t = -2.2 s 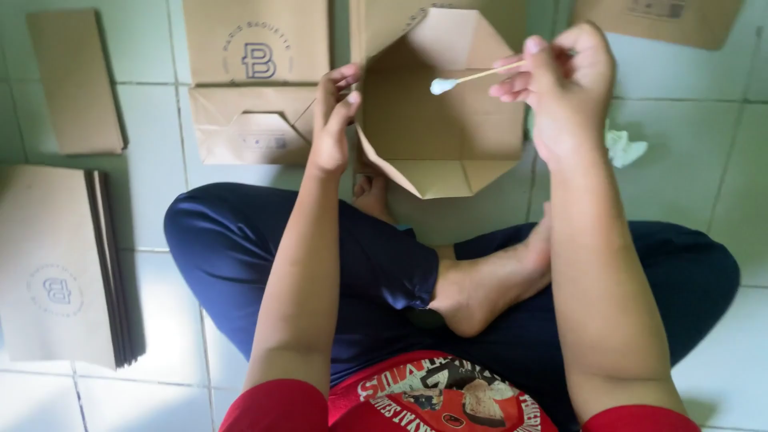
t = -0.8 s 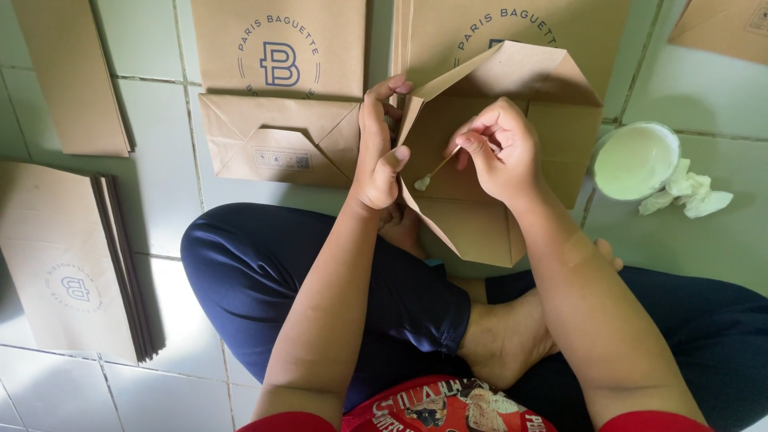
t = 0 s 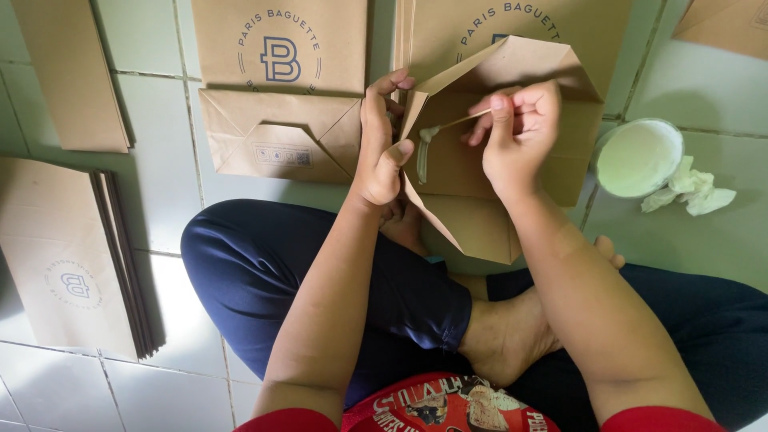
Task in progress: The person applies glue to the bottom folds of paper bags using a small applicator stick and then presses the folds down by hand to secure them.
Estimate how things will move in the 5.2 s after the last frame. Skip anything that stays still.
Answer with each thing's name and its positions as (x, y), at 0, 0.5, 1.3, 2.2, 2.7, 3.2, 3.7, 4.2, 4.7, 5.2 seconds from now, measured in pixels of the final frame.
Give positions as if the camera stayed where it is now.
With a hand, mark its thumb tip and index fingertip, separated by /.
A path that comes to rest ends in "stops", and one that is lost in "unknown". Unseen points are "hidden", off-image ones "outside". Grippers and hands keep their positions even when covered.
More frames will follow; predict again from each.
wooden glue applicator stick: (466, 119) (468, 112) (445, 148) (456, 119) (443, 137) (437, 155) (440, 142) (442, 142) (435, 161) (457, 130)
right hand: (503, 95)/(512, 109) (509, 84)/(517, 99) (435, 130)/(461, 138) (471, 112)/(492, 126) (446, 135)/(473, 148) (429, 149)/(457, 157) (446, 132)/(471, 146) (447, 135)/(473, 146) (429, 150)/(456, 160) (476, 115)/(494, 132)

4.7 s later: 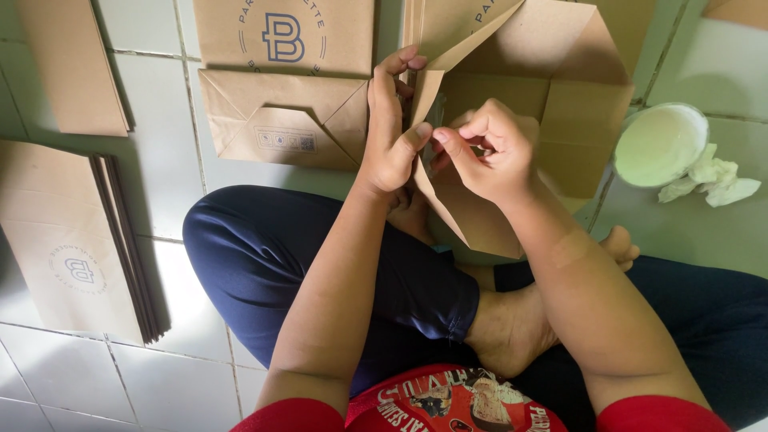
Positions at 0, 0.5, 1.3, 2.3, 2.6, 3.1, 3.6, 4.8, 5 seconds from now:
wooden glue applicator stick: (445, 145) (469, 112) (461, 115) outside (708, 155) (673, 155) (667, 149) (563, 113) (554, 105)
brown paper bag with open bottom flaps: (517, 128) (519, 126) (518, 128) (521, 105) (500, 109) (503, 114) (503, 117) (531, 124) (528, 119)
left hand: (427, 123)/(414, 53) (426, 122)/(415, 51) (427, 122)/(414, 52) (433, 92)/(425, 32) (411, 102)/(404, 50) (417, 113)/(411, 62) (417, 117)/(412, 65) (459, 110)/(438, 55) (469, 107)/(441, 53)
right hand: (439, 133)/(468, 144) (490, 96)/(509, 115) (481, 105)/(500, 120) outside (737, 133)/(741, 167) (704, 131)/(713, 158) (733, 128)/(728, 151) (573, 97)/(589, 119) (563, 95)/(579, 117)

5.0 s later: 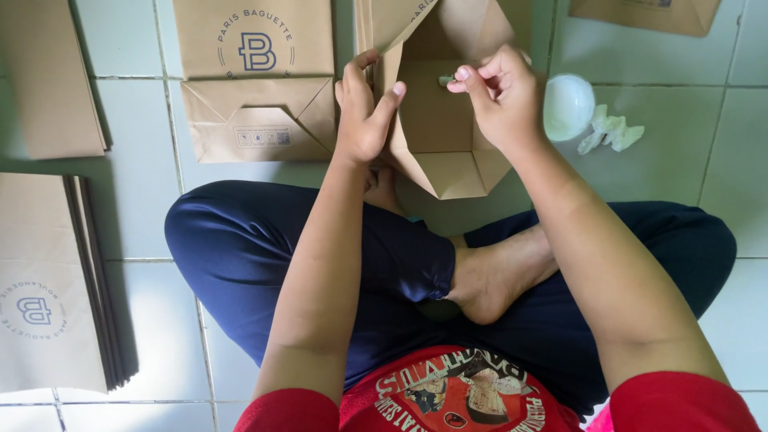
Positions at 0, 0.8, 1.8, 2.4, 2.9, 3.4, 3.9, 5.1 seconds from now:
wooden glue applicator stick: (461, 79) (469, 119) (459, 89) (462, 66) (462, 102) (476, 91) (466, 92) (464, 66)
right hand: (465, 70)/(480, 85) (467, 88)/(489, 101) (456, 56)/(473, 69) (462, 41)/(474, 54) (466, 79)/(482, 90) (485, 62)/(496, 77) (472, 73)/(484, 87) (468, 37)/(482, 52)

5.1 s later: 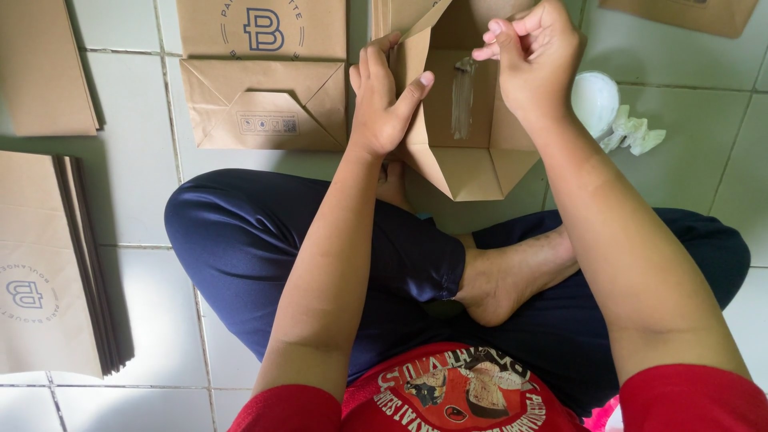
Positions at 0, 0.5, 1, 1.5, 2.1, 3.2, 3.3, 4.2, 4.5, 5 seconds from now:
wooden glue applicator stick: (488, 50) (486, 120) (671, 75) (645, 106) stops
brown paper bag with open bottom flaps: (467, 94) (476, 95) (485, 96) (477, 100) (477, 93) (481, 92) (480, 93) (486, 94) (484, 99) (485, 103)
left hand: (428, 76)/(397, 41) (432, 79)/(402, 42) (429, 79)/(400, 40) (400, 85)/(392, 44) (418, 82)/(397, 39) (418, 84)/(398, 39) (417, 84)/(398, 40) (455, 86)/(447, 32) (454, 95)/(449, 45) (454, 100)/(449, 51)
right hand: (496, 19)/(511, 37) (494, 93)/(510, 107) (711, 76)/(722, 84) (680, 76)/(711, 68) (483, 161)/(475, 65) (492, 155)/(491, 58) (491, 155)/(492, 57) (496, 112)/(515, 49) (485, 121)/(509, 57) (514, 114)/(515, 67)

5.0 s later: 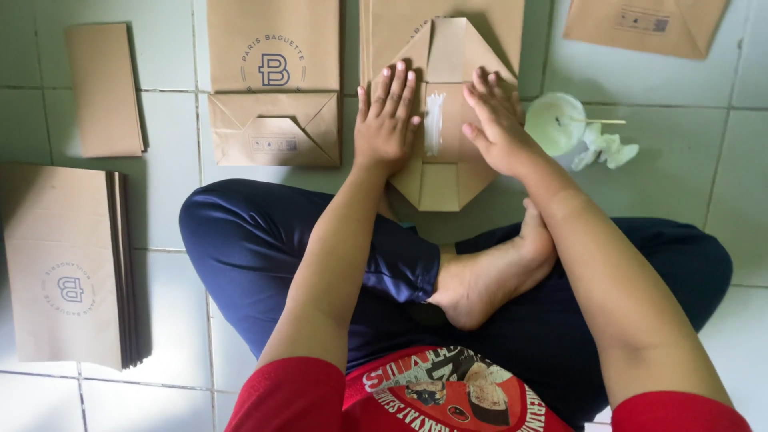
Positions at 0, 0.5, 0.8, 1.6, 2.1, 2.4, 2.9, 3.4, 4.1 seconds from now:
wooden glue applicator stick: (593, 121) (593, 121) (593, 121) (593, 121) (593, 121) (593, 121) (593, 121) (573, 116) (558, 118)
brown paper bag with open bottom flaps: (444, 116) (434, 98) (423, 101) (403, 96) (405, 93) (404, 96) (413, 95) (435, 95) (443, 92)
left hand: (419, 115)/(412, 75) (476, 133)/(472, 113) (470, 132)/(443, 106) (494, 120)/(465, 73) (483, 86)/(480, 103) (478, 112)/(494, 113) (507, 122)/(497, 109) (523, 145)/(526, 111) (504, 134)/(529, 116)
right hand: (466, 123)/(465, 84) (501, 144)/(500, 123) (514, 144)/(510, 109) (459, 139)/(465, 93) (478, 127)/(474, 96) (472, 141)/(465, 101) (600, 123)/(604, 107) (575, 116)/(576, 112) (577, 111)/(575, 107)

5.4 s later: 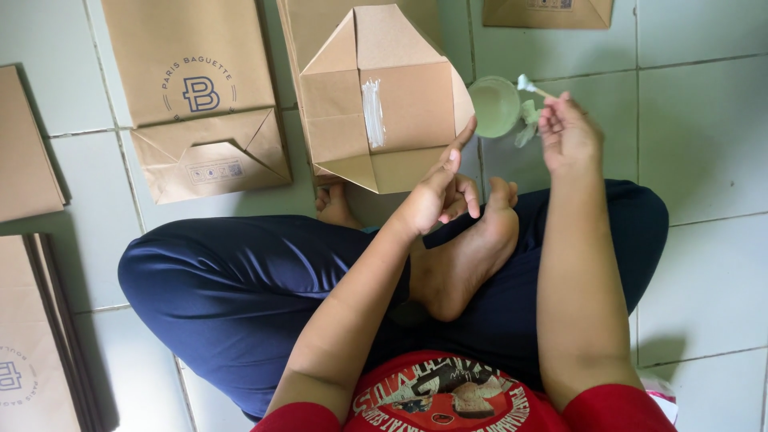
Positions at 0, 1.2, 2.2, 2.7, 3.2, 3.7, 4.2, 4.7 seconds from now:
wooden glue applicator stick: (544, 94) (463, 95) (455, 120) (452, 93) (452, 94) (457, 89) (448, 128) (440, 102)
brown paper bag with open bottom flaps: (384, 104) (403, 104) (399, 108) stops
left hand: (456, 148)/(473, 120) (501, 186)/(506, 125) (440, 175)/(438, 163) (440, 179)/(434, 147) (441, 182)/(436, 147) (440, 175)/(437, 158) (443, 173)/(435, 156) (435, 172)/(434, 157)
right hand: (565, 93)/(560, 102) (484, 92)/(480, 99) (468, 110)/(475, 111) (467, 84)/(476, 94) (472, 86)/(469, 102) (484, 88)/(491, 103) (473, 121)/(482, 132) (465, 98)/(473, 109)

